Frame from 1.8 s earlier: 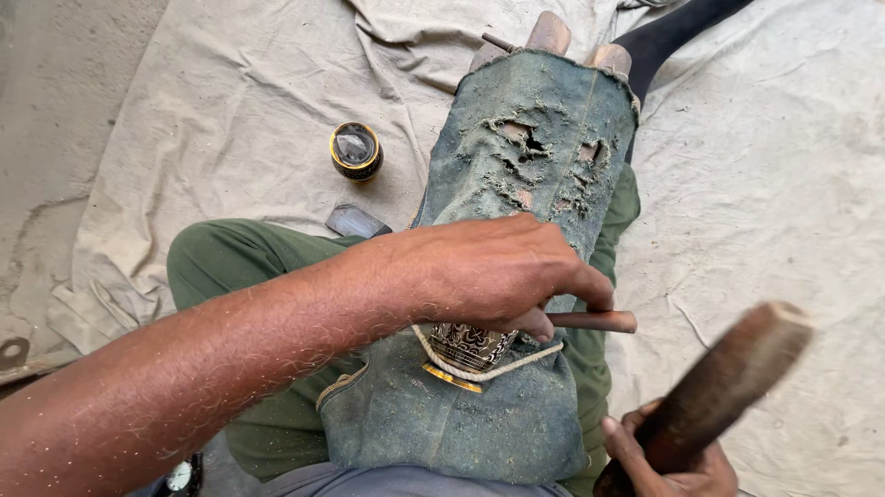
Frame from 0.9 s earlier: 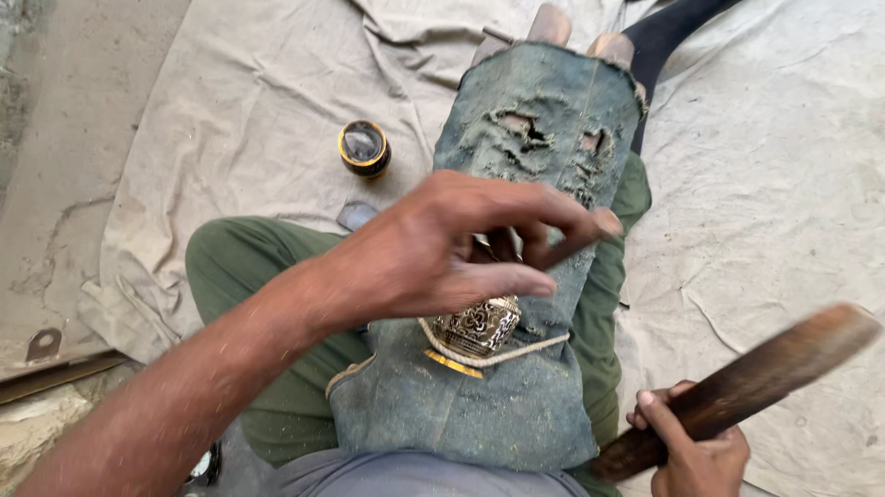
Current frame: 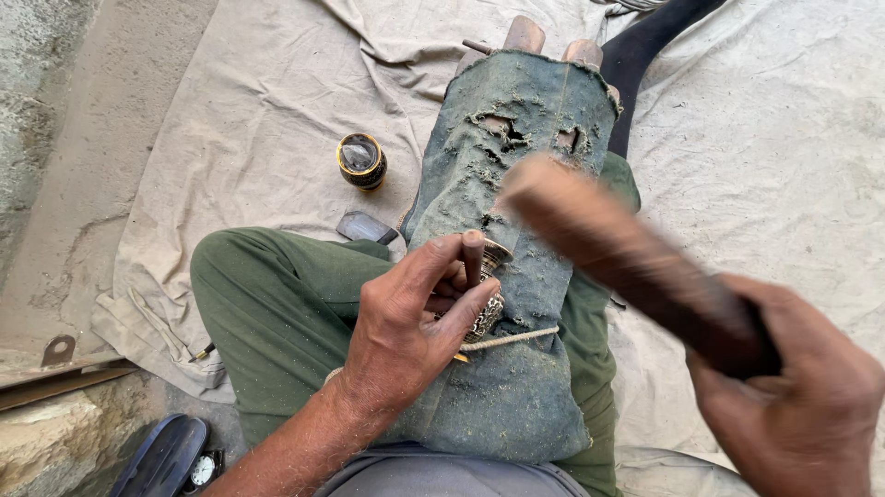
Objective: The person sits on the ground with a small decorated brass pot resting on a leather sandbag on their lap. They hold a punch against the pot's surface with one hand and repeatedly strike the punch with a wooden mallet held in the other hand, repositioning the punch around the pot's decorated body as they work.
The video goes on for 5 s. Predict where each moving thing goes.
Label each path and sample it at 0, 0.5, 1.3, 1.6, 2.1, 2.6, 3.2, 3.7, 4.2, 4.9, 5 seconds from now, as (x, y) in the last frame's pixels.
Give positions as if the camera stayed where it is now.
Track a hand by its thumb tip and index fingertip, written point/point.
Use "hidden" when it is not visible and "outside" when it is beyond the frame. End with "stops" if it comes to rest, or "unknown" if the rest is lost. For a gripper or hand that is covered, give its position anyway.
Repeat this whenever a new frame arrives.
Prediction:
wooden mallet: (639, 265) (656, 233) (691, 285) (627, 295) (636, 307) (655, 282) (645, 298) (648, 291) (658, 315) (779, 325) (692, 338)
slim brown punch: (472, 265) (501, 262) (499, 295) (509, 290) (510, 285) (514, 284) (516, 287) (514, 289) (528, 291) (519, 299) (524, 311)
left hand: (493, 291)/(476, 243) (507, 296)/(507, 237) (506, 318)/(508, 276) (510, 317)/(523, 269) (508, 314)/(519, 263) (508, 313)/(522, 261) (507, 309)/(524, 262) (506, 314)/(524, 266) (516, 324)/(536, 270) (513, 337)/(546, 281) (507, 341)/(549, 298)
right hand: (704, 332)/(728, 280) (708, 324)/(719, 277) (707, 381)/(726, 343) (706, 381)/(710, 328) (720, 376)/(717, 334) (713, 364)/(727, 325) (710, 370)/(714, 334) (715, 378)/(723, 336) (714, 393)/(712, 353) (678, 389)/(713, 369) (674, 431)/(711, 406)

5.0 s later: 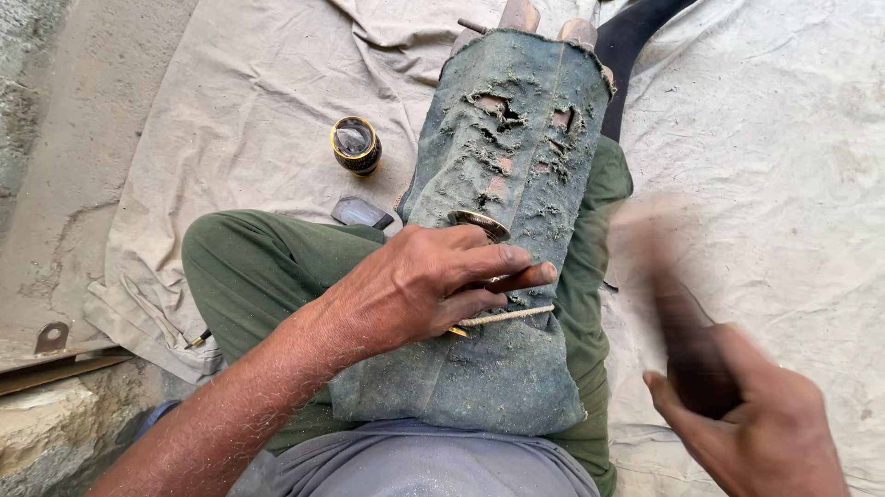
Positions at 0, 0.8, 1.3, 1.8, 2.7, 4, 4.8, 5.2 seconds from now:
wooden mallet: (680, 311) (690, 292) (663, 316) (691, 308) (751, 324) hidden (552, 292) (552, 292)
slim brown punch: (517, 279) (516, 268) (517, 270) (522, 269) (527, 274) (417, 238) (414, 254) (395, 242)
engraved brass pot: (469, 282) (469, 282) (469, 282) (469, 282) (469, 282) (470, 276) (448, 266) (450, 266)
left hand: (499, 309)/(541, 265) (508, 300)/(544, 247) (511, 297)/(539, 247) (514, 294)/(546, 250) (515, 298)/(544, 250) (431, 263)/(435, 224) (424, 286)/(428, 251) (412, 274)/(409, 231)
right hand: (661, 400)/(697, 375) (649, 394)/(681, 368) (672, 405)/(704, 374) (666, 398)/(698, 374) (677, 386)/(698, 354) (530, 336)/(529, 295) (520, 332)/(522, 295) (580, 355)/(590, 306)

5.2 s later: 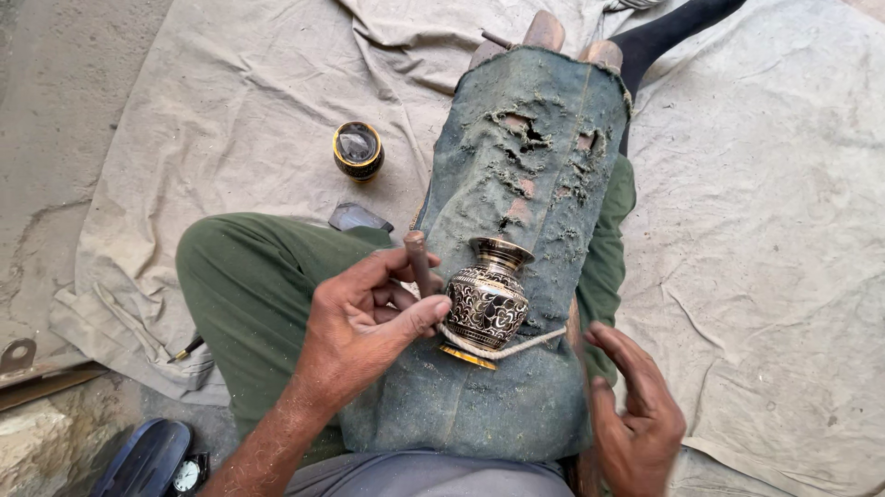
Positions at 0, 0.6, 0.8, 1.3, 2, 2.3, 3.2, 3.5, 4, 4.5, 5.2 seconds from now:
wooden mallet: (582, 393) (687, 360) (803, 328) (596, 247) (564, 236) (630, 146) (581, 196) (695, 156) (792, 285) (745, 285) (782, 304)
slim brown punch: (420, 271) (467, 275) (488, 290) (495, 282) (499, 281) (503, 279) (511, 280) (515, 280) (545, 305) (531, 295) (548, 306)
left hand: (440, 306)/(433, 258) (493, 302)/(469, 247) (506, 310)/(492, 259) (511, 308)/(488, 256) (510, 312)/(495, 253) (513, 314)/(507, 251) (516, 313)/(517, 252) (515, 314)/(521, 254) (545, 341)/(575, 284) (532, 325)/(538, 271) (542, 339)/(564, 287)
right hand: (595, 382)/(607, 333) (658, 434)/(701, 353) (678, 399)/(724, 328) (731, 306)/(716, 235) (683, 301)/(676, 237) (693, 298)/(695, 243) (680, 289)/(683, 239) (670, 294)/(687, 243) (683, 375)/(723, 341) (712, 398)/(752, 364) (711, 387)/(744, 350)

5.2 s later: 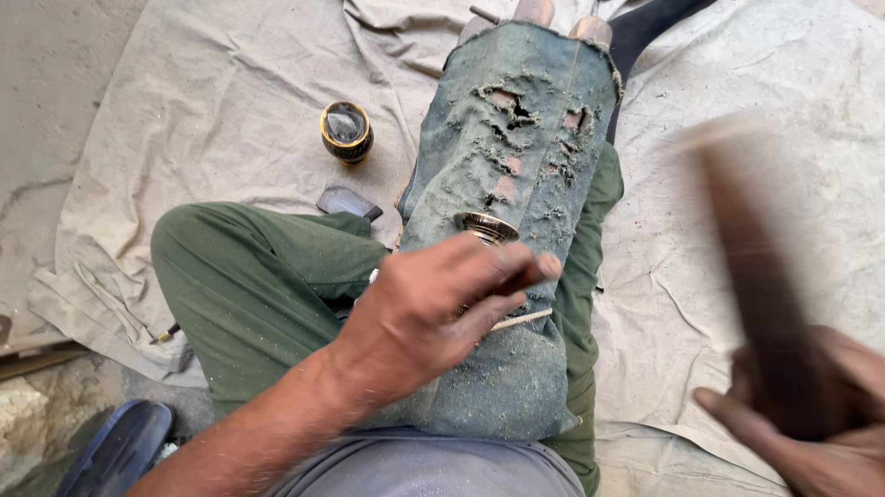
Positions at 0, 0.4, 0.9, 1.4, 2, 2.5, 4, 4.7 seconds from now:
wooden mallet: (763, 283) (726, 300) (661, 182) (596, 201) (705, 127) (615, 202) (822, 248) (825, 283)
slim brown punch: (526, 276) (492, 230) (497, 230) (499, 234) (507, 237) (514, 240) (522, 246) (534, 238)
left hand: (519, 310)/(541, 256) (496, 275)/(498, 202) (500, 266)/(488, 199) (502, 271)/(496, 204) (503, 277)/(508, 205) (504, 279)/(516, 208) (506, 280)/(537, 211) (524, 275)/(553, 201)
right hand: (691, 367)/(725, 330) (692, 348)/(709, 304) (732, 265)/(743, 212) (685, 264)/(686, 213) (670, 263)/(668, 216) (662, 289)/(669, 240) (739, 342)/(752, 309) (721, 350)/(743, 325)

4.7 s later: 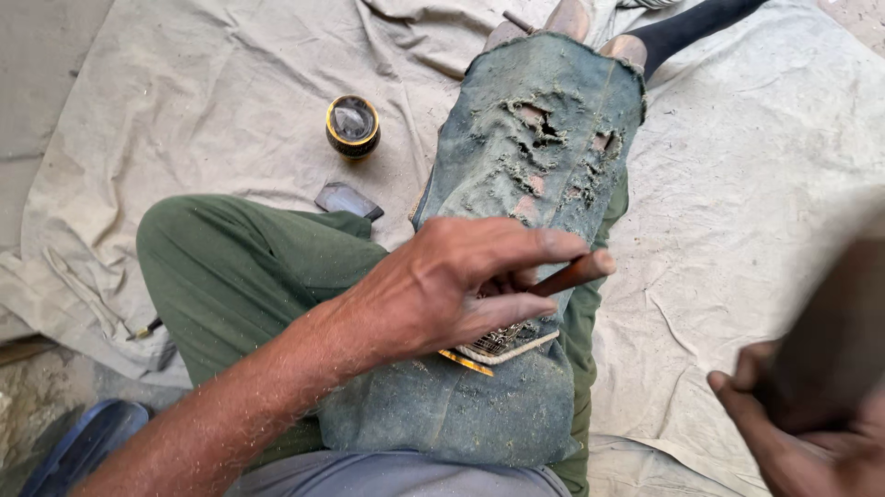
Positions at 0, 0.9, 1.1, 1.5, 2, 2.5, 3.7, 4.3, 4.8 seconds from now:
wooden mallet: (832, 331) (686, 273) (681, 278) (762, 279) (712, 345) (743, 351) (807, 395) (723, 402) (779, 386)
slim brown punch: (567, 277) (573, 272) (575, 273) (579, 278) (584, 286) (584, 294) (589, 302) (592, 309) (566, 287)
left hand: (552, 314)/(591, 241) (551, 310)/(590, 247) (553, 308)/(592, 253) (564, 310)/(611, 252) (554, 315)/(600, 273) (546, 329)/(611, 274) (549, 335)/(628, 278) (546, 337)/(632, 288) (543, 325)/(586, 273)
right hand: (723, 386)/(748, 364) (714, 353)/(739, 312) (702, 351)/(728, 317) (698, 365)/(719, 328) (702, 402)/(724, 390) (714, 414)/(732, 395) (701, 433)/(732, 419) (711, 439)/(727, 424) (670, 417)/(696, 397)

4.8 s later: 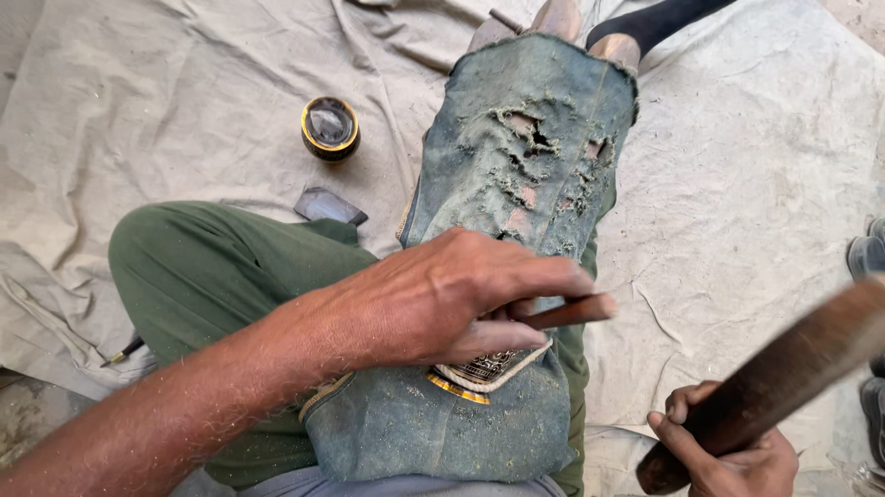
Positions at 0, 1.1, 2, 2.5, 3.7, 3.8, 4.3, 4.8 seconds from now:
wooden mallet: (767, 387) (703, 351) (746, 345) (762, 384) (677, 390) (766, 440) (766, 452) (669, 415)
slim brown punch: (564, 313) (553, 318) (586, 318) (592, 325) (591, 343) (595, 344) (596, 349) (592, 355)
left hand: (541, 353)/(585, 299) (536, 344)/(576, 292) (568, 348)/(596, 308) (558, 357)/(603, 313) (536, 362)/(610, 336) (556, 376)/(646, 343) (544, 371)/(627, 341) (532, 372)/(614, 343)
right hand: (662, 417)/(687, 398) (738, 396)/(758, 379) (667, 393)/(690, 373) (656, 413)/(679, 389) (650, 437)/(673, 419) (654, 432)/(687, 420) (652, 444)/(667, 436) (641, 443)/(667, 434)

